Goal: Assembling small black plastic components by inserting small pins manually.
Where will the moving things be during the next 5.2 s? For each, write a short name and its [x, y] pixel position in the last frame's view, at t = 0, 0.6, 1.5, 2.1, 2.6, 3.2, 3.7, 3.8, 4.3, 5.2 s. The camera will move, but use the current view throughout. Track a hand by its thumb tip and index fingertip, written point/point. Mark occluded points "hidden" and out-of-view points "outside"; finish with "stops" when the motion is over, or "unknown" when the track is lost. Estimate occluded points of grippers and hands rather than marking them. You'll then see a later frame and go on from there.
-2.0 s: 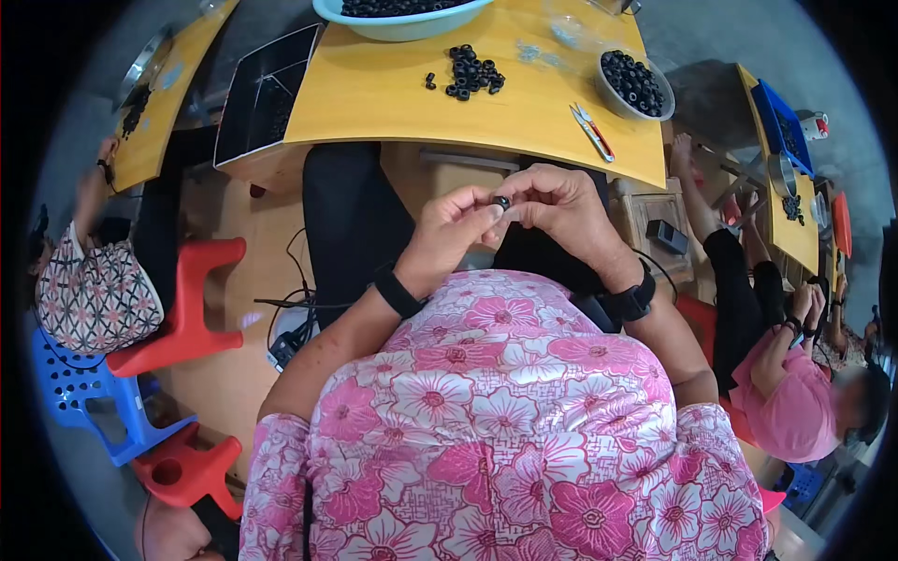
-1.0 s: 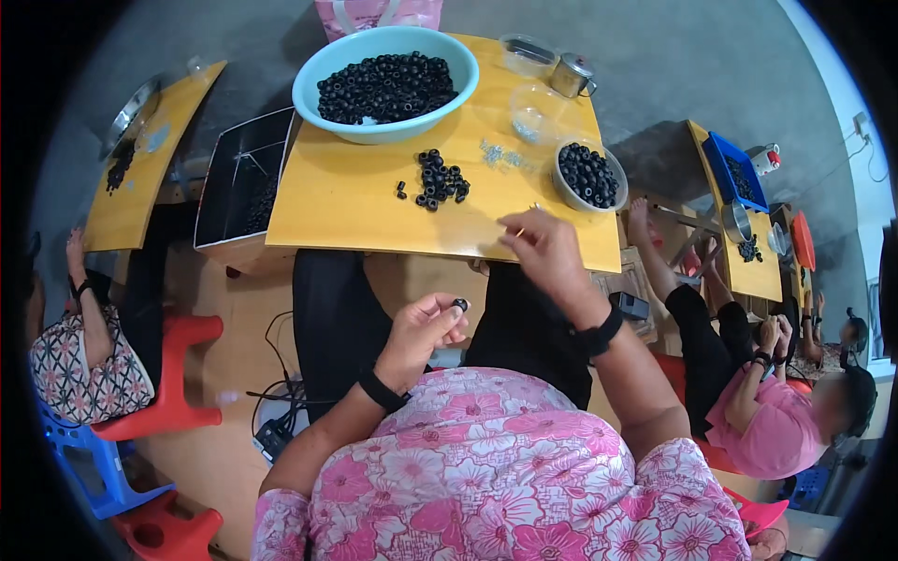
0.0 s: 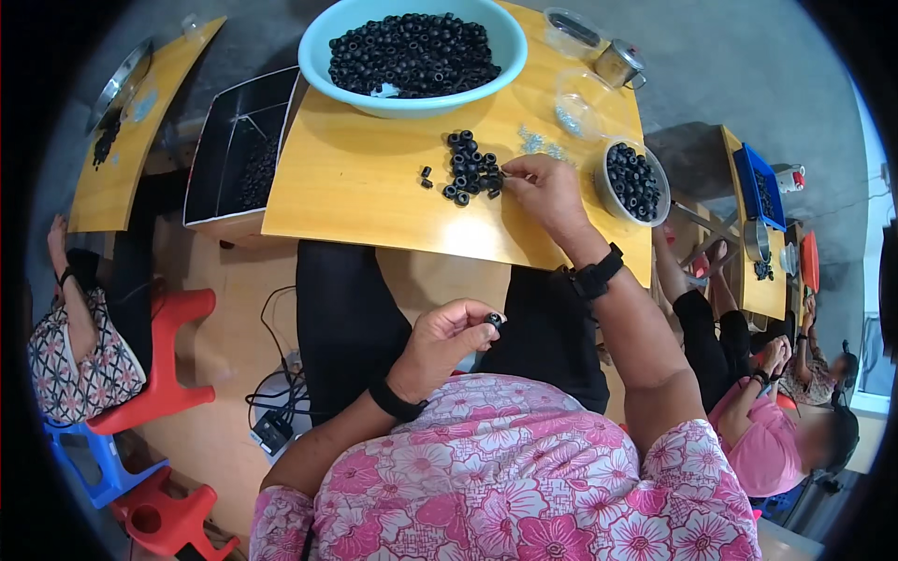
black plastic shell: [494, 321] [494, 322] [501, 357] [502, 358] [500, 356] [499, 355] stops
small black plastic insert: [500, 182] [499, 184] [517, 353] [511, 352] [509, 352] [507, 352] [505, 352] stops
left hand: [487, 329]/[500, 321] [488, 333]/[499, 322] [498, 370]/[501, 357] [499, 373]/[497, 363] [497, 370]/[495, 361] [494, 367]/[494, 358] [493, 366]/[491, 358] [494, 366]/[491, 357] [495, 366]/[494, 360] [492, 361]/[492, 353]
right hand: [509, 181]/[510, 169] [515, 182]/[510, 176] [527, 345]/[517, 337] [521, 347]/[509, 339] [517, 347]/[507, 341] [516, 345]/[505, 340] [515, 346]/[507, 338] [516, 346]/[510, 339] [513, 346]/[505, 341] [510, 342]/[501, 336]

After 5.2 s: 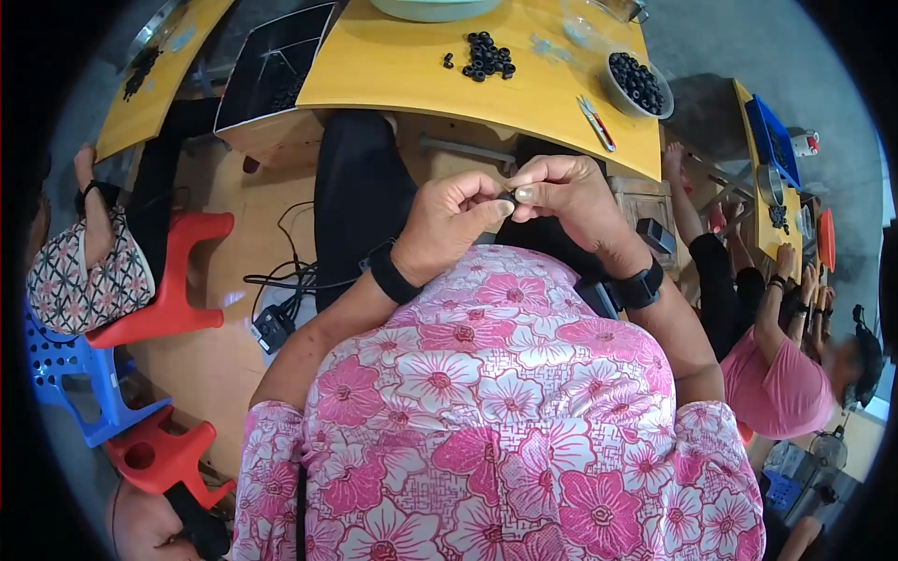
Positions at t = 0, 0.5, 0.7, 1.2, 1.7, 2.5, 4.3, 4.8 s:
black plastic shell: [505, 199] [507, 197] [506, 198] [512, 205] [508, 208] [511, 196] [657, 97] hidden
left hand: [503, 209]/[504, 205] [505, 210]/[506, 203] [504, 209]/[504, 199] [506, 219]/[512, 194] [502, 220]/[505, 205] [510, 223]/[513, 176] [500, 191]/[517, 159] [519, 180]/[530, 157]
right hand: [521, 189]/[512, 186] [522, 181]/[512, 185] [520, 183]/[511, 186] [528, 195]/[519, 216] [525, 195]/[516, 220] [518, 208]/[509, 201] [649, 104]/[657, 98] [612, 92]/[615, 78]

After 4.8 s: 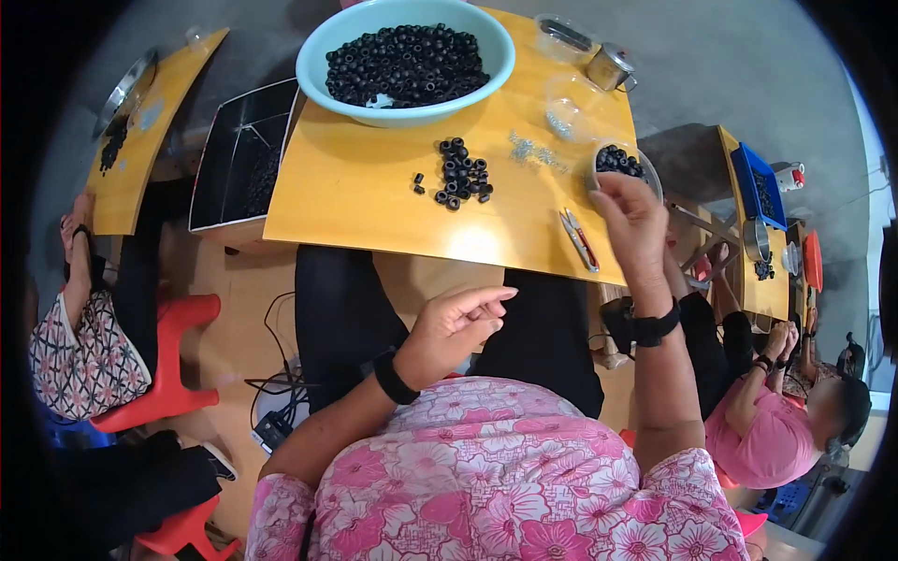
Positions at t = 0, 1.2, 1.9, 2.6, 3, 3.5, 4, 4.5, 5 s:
black plastic shell: [485, 188] [487, 193] [488, 192] [469, 282] [475, 290] [480, 299] [476, 290] [472, 282] [474, 292]
left hand: [497, 327]/[509, 296] [492, 323]/[510, 294] [492, 321]/[506, 291] [465, 292]/[469, 270] [474, 299]/[472, 287] [479, 310]/[476, 296] [479, 311]/[477, 297] [469, 290]/[471, 275] [473, 297]/[474, 283]
right hand: [597, 198]/[602, 182] [498, 203]/[497, 185] [497, 202]/[500, 189] [474, 297]/[480, 279] [537, 206]/[534, 198] [544, 176]/[547, 177] [543, 177]/[543, 176] [520, 228]/[517, 222] [497, 290]/[496, 281]

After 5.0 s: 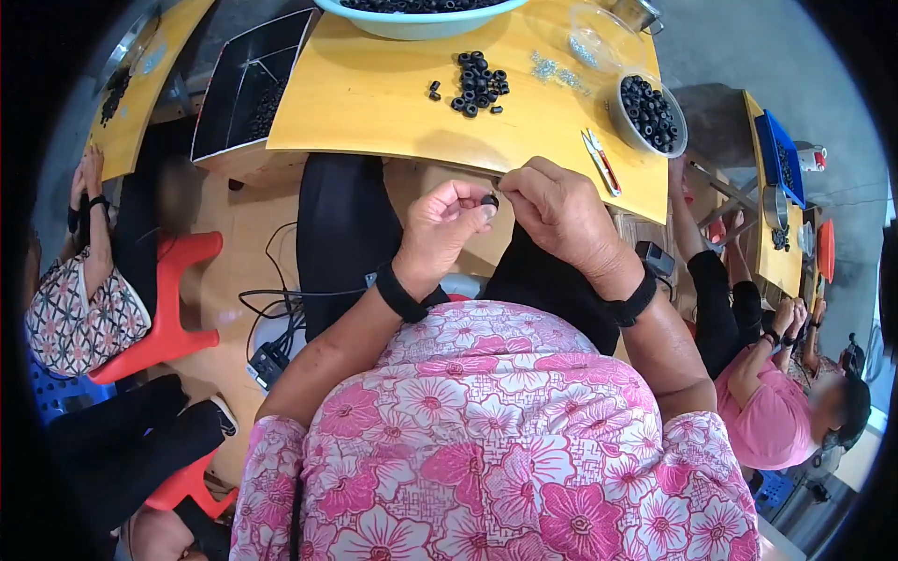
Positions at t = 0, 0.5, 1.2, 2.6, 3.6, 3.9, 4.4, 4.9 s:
black plastic shell: [490, 202] [487, 200] [485, 200] [493, 211] [492, 243] [492, 240] stops
small black plastic insert: [497, 109] [497, 109] [497, 109] hidden [503, 243] [501, 241] [496, 240] [492, 243]
left hand: [488, 209]/[490, 195] [487, 206]/[489, 194] [484, 213]/[487, 194] [490, 222]/[492, 208] [491, 257]/[491, 238] [490, 253]/[492, 236] [487, 247]/[487, 229] [485, 248]/[485, 233]
right hand: [515, 201]/[514, 190] [514, 217]/[510, 206] [506, 211]/[495, 198] [530, 153]/[524, 135] [514, 224]/[494, 217] [512, 221]/[493, 214] [506, 226]/[489, 215] [505, 232]/[493, 220]

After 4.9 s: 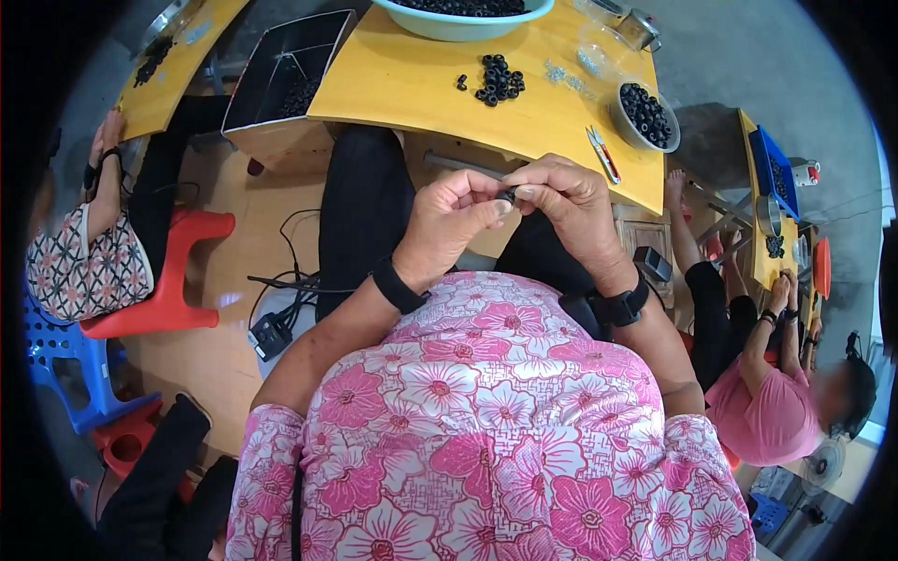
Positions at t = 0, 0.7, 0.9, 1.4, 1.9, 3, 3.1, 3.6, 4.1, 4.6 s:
left hand: [502, 206]/[502, 194] [496, 211]/[496, 203] [498, 213]/[499, 203] [498, 211]/[501, 202] [497, 212]/[500, 201] [503, 215]/[506, 186] [504, 216]/[507, 183] [523, 229]/[519, 180] [523, 230]/[518, 182] [517, 222]/[518, 178]
right hand: [520, 193]/[510, 182] [516, 198]/[509, 194] [517, 199]/[507, 194] [515, 196]/[507, 193] [516, 191]/[508, 198] [515, 203]/[501, 200] [514, 204]/[502, 199] [516, 217]/[513, 187] [514, 218]/[509, 189] [521, 214]/[513, 186]

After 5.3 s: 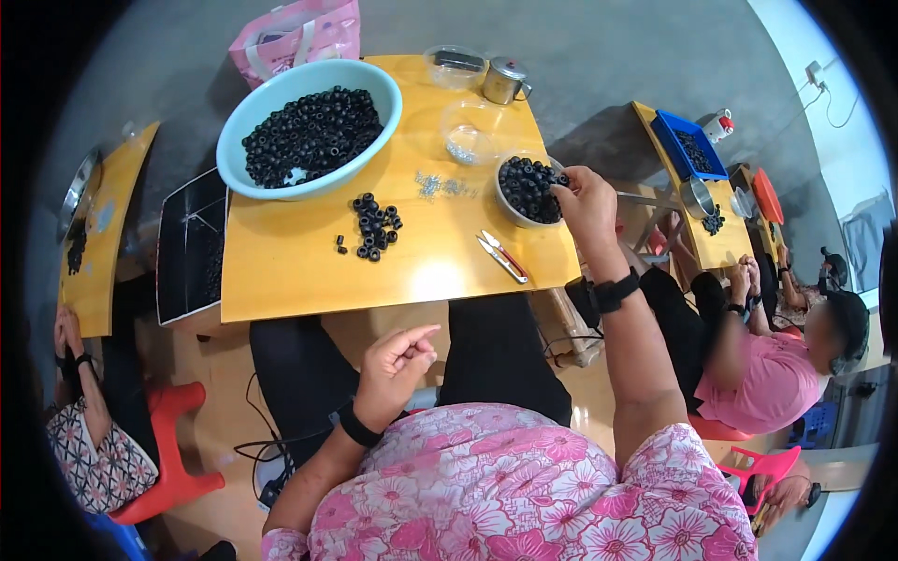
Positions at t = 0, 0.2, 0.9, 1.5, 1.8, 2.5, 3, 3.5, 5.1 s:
black plastic shell: [391, 210] [391, 210] [391, 210] [396, 206] [403, 211] [416, 326] [433, 326] [440, 340] [439, 335]
left hand: [428, 356]/[436, 330] [427, 356]/[435, 330] [440, 344]/[446, 319] [440, 339]/[447, 313] [434, 340]/[441, 313] [412, 331]/[410, 308] [433, 335]/[430, 323] [443, 353]/[441, 341] [443, 347]/[439, 336]
right hand: [561, 188]/[566, 174] [566, 186]/[571, 174] [424, 214]/[416, 200] [409, 210]/[403, 204] [419, 215]/[413, 206] [429, 319]/[414, 316] [470, 265]/[464, 258] [483, 221]/[476, 196] [469, 213]/[466, 206]

